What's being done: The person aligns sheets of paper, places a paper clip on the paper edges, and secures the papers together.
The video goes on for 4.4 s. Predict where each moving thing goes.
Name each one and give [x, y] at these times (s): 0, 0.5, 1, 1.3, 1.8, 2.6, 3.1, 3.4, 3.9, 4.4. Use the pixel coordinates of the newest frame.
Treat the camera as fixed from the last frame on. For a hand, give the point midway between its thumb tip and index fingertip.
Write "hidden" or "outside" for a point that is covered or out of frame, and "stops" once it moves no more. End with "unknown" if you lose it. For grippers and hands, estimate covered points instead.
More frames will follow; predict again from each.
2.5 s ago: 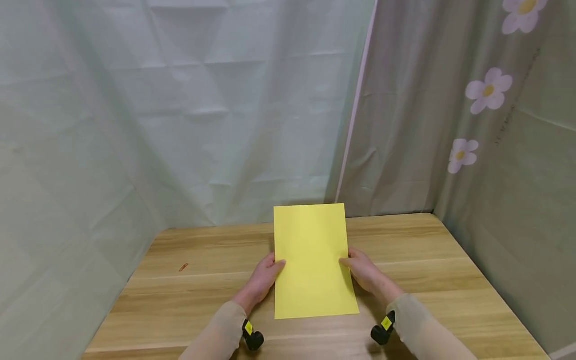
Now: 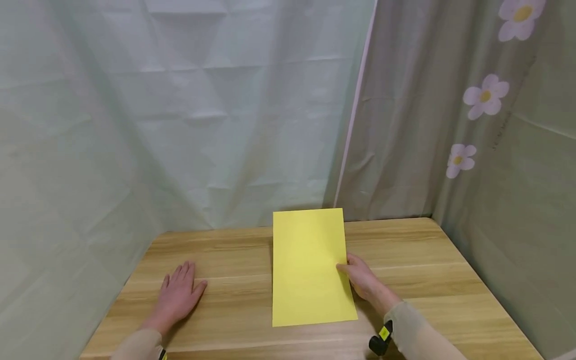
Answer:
left hand: [189, 272] [185, 277] [193, 274] [207, 271] [235, 267] [252, 266] [252, 264] [244, 260] [237, 259] [242, 256]

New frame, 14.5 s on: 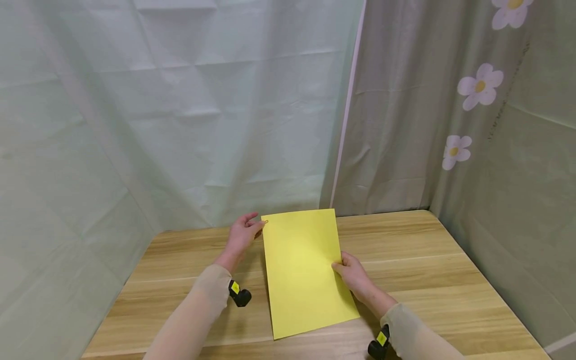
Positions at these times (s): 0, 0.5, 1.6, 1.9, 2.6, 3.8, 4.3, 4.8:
red paper clip: [265, 222] [272, 214] [274, 212] [272, 212] [263, 213] [267, 217] [269, 219] [270, 224]
left hand: [250, 218] [246, 224] [269, 269] [269, 272] [262, 272] stops

